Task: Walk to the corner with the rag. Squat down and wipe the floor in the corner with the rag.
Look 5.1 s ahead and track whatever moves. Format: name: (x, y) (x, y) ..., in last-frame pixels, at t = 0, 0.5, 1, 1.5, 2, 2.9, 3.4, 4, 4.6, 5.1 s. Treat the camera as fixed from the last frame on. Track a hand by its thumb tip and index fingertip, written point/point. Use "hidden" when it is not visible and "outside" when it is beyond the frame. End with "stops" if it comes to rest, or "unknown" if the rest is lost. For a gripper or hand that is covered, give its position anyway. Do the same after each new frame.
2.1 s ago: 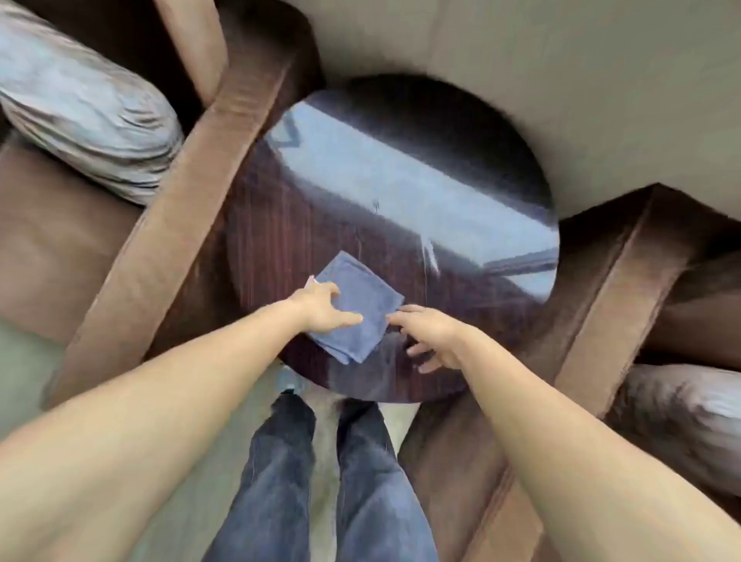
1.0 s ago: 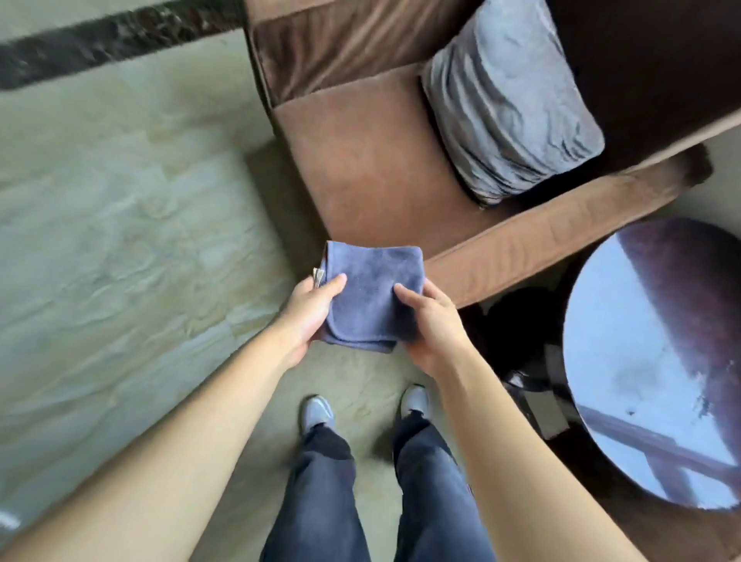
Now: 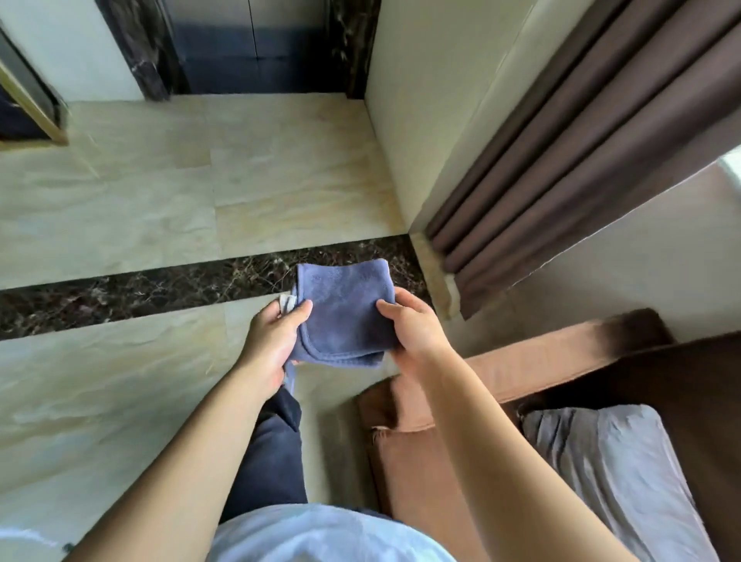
folded blue-gray rag: (343, 313) (402, 143) (386, 184) (385, 208) (378, 185) (370, 158) (365, 148) (361, 128) (352, 114) (337, 105)
left hand: (311, 305)/(313, 310) (381, 133)/(381, 132) (375, 186)/(372, 186) (377, 204)/(372, 207) (353, 177)/(347, 168) (352, 178)/(346, 167) (345, 145)/(337, 136) (344, 141)/(335, 131) (335, 116)/(325, 109) (318, 103)/(309, 95)
right hand: (375, 308)/(368, 299) (423, 147)/(417, 143) (400, 183)/(398, 179) (377, 212)/(382, 204) (371, 186)/(373, 178) (360, 157)/(364, 150) (356, 148)/(359, 141) (353, 133)/(353, 123) (344, 118)/(344, 109) (329, 110)/(328, 101)

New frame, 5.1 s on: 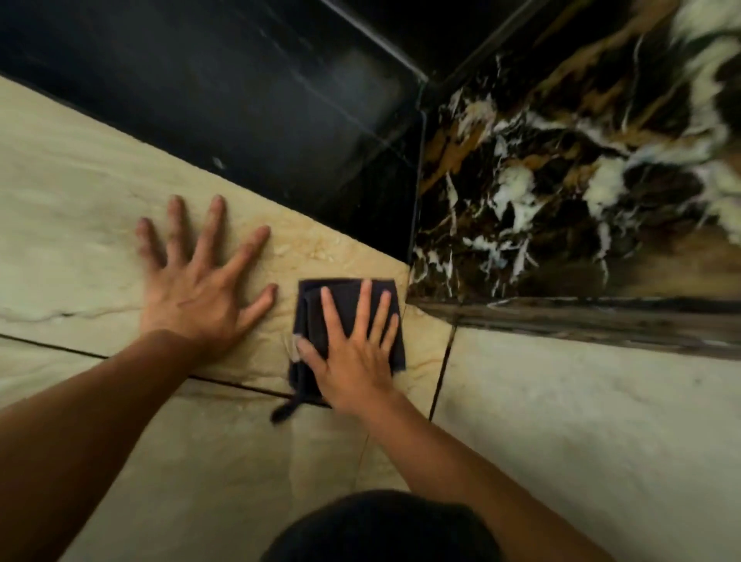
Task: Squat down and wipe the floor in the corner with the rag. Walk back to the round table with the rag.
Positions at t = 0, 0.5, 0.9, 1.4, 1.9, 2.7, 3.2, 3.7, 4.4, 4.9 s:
folded blue-gray rag: (348, 337) (341, 253) (359, 150) (367, 99) (331, 342) (310, 375) (273, 366) hidden hidden hidden
left hand: (275, 286)/(261, 221) (275, 281)/(258, 218) (275, 284)/(256, 224) (272, 286)/(249, 227) (270, 291)/(250, 226) (264, 325)/(241, 302) (264, 372)/(241, 353) unknown
right hand: (303, 338)/(329, 288) (297, 254)/(327, 207) (314, 146)/(342, 114) (322, 90)/(352, 65) (286, 345)/(318, 296) (324, 353)/(351, 308) (302, 367)/(306, 351) unknown

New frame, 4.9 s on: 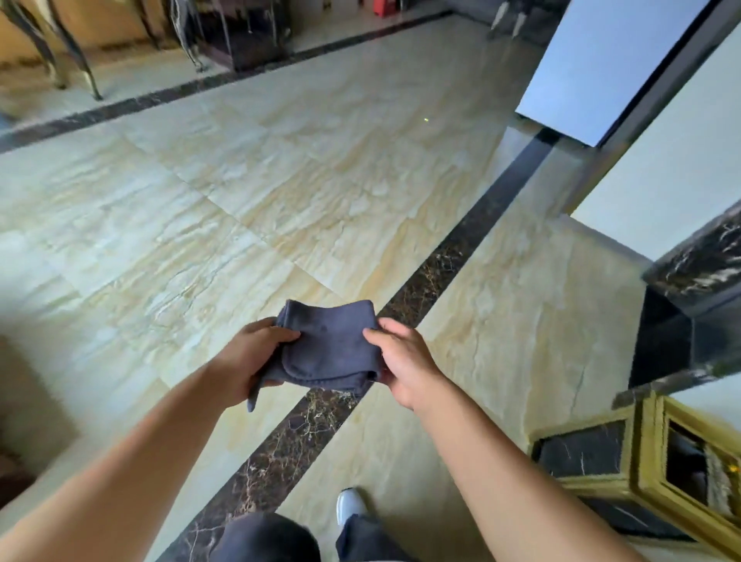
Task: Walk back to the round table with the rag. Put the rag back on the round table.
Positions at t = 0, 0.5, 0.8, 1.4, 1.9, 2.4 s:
folded blue-gray rag: (329, 344) (180, 225) (65, 174) outside outside outside
left hand: (294, 334)/(298, 334) (153, 227)/(155, 223) (35, 177)/(40, 177) outside outside outside
right hand: (361, 331)/(358, 327) (205, 207)/(201, 204) (89, 155)/(83, 150) outside outside outside

